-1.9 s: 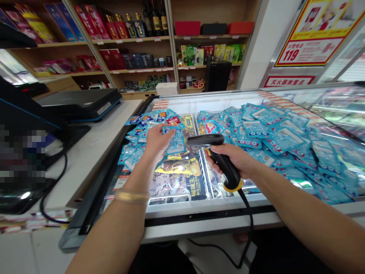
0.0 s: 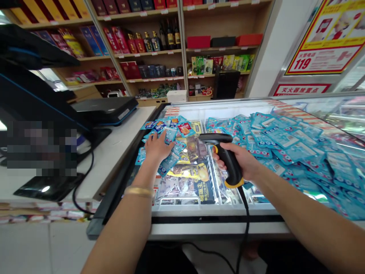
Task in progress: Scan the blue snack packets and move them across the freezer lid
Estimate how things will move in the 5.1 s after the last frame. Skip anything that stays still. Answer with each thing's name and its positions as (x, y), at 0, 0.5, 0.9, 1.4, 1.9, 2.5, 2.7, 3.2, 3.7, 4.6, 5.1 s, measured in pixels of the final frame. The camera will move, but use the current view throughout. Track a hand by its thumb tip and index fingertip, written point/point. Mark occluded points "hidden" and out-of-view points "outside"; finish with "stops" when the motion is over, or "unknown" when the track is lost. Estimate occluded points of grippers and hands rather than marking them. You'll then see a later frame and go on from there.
black and yellow barcode scanner: (227, 158) (229, 160) (234, 153) (233, 156) (233, 154) (326, 131) (326, 136) (296, 131) (228, 152) (228, 159) (227, 161)
blue snack packet: (168, 137) (167, 132) (198, 144) (198, 145) (196, 143) (261, 122) (263, 130) hidden hidden hidden hidden
blue snack packet: hidden hidden hidden hidden hidden hidden hidden hidden (177, 145) (184, 144) (184, 144)
left hand: (173, 142)/(164, 132) (173, 139)/(166, 129) (198, 149)/(194, 146) (196, 149)/(193, 147) (197, 148)/(192, 145) (263, 128)/(256, 117) (266, 137)/(260, 126) (222, 131)/(219, 122) (183, 148)/(170, 142) (185, 133)/(179, 136) (186, 133)/(179, 136)
right hand: (217, 144)/(215, 151) (219, 148)/(216, 153) (226, 141)/(220, 147) (223, 142)/(219, 149) (223, 140)/(220, 148) (320, 116)/(312, 120) (321, 122)/(313, 125) (289, 114)/(281, 120) (219, 140)/(218, 145) (218, 147)/(215, 152) (214, 151)/(213, 157)

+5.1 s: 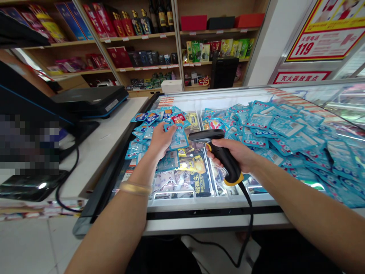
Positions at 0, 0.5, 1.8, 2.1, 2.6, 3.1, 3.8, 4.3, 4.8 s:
black and yellow barcode scanner: (223, 154) (234, 141) (234, 133) (219, 151) (219, 155) (217, 159) (219, 155) (325, 125) (341, 126)
blue snack packet: (178, 137) (182, 128) hidden hidden hidden hidden hidden hidden hidden
blue snack packet: hidden hidden (152, 157) (152, 157) (157, 152) (167, 139) (173, 135) (259, 113) (271, 118)
left hand: (179, 125)/(172, 129) (183, 119)/(179, 118) (170, 123)/(171, 122) (162, 150)/(161, 149) (164, 139)/(161, 139) (163, 127)/(159, 127) (167, 124)/(163, 125) (246, 106)/(239, 102) (252, 119)/(249, 104)
right hand: (209, 143)/(208, 150) (224, 126)/(221, 133) (225, 120)/(223, 126) (208, 139)/(206, 145) (208, 142)/(206, 148) (206, 146)/(204, 153) (208, 142)/(207, 149) (321, 106)/(310, 112) (341, 108)/(330, 112)

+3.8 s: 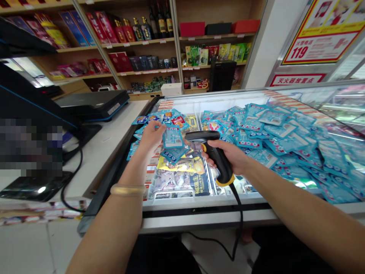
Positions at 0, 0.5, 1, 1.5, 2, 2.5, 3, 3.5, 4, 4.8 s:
black and yellow barcode scanner: (216, 155) (313, 126) (328, 127) (225, 143) (222, 155) (223, 156) (222, 156) (246, 139) (326, 122) (264, 120)
blue snack packet: (173, 137) (254, 115) (265, 120) hidden hidden hidden hidden hidden hidden hidden
blue snack packet: (176, 153) (176, 153) (176, 153) (178, 147) (181, 140) (183, 139) (183, 139) (198, 125) (282, 110) hidden
left hand: (167, 127)/(163, 128) (241, 109)/(235, 105) (247, 121)/(244, 107) (179, 156)/(170, 147) (185, 144)/(180, 140) (185, 143)/(178, 142) (187, 143)/(181, 141) (197, 129)/(189, 122) (277, 119)/(268, 102) (185, 113)/(185, 109)
right hand: (206, 144)/(205, 150) (309, 109)/(299, 115) (327, 110)/(318, 115) (217, 129)/(214, 135) (214, 142)/(210, 148) (216, 142)/(210, 149) (214, 142)/(210, 150) (240, 124)/(233, 131) (327, 106)/(314, 113) (261, 105)/(254, 110)

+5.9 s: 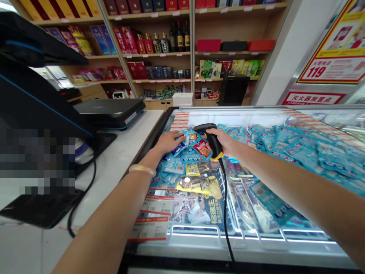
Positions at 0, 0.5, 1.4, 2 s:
black and yellow barcode scanner: (213, 140) (235, 166) (286, 186) (287, 187)
blue snack packet with red label: (202, 149) (216, 176) (221, 162) (230, 161)
small heap of blue snack packets: (178, 156) (187, 177) stops
left hand: (184, 137)/(184, 135) (187, 146)/(185, 139) (225, 163)/(220, 150) (231, 153)/(242, 163)
right hand: (206, 132)/(204, 137) (226, 151)/(225, 158) (276, 168)/(265, 173) (278, 169)/(265, 172)

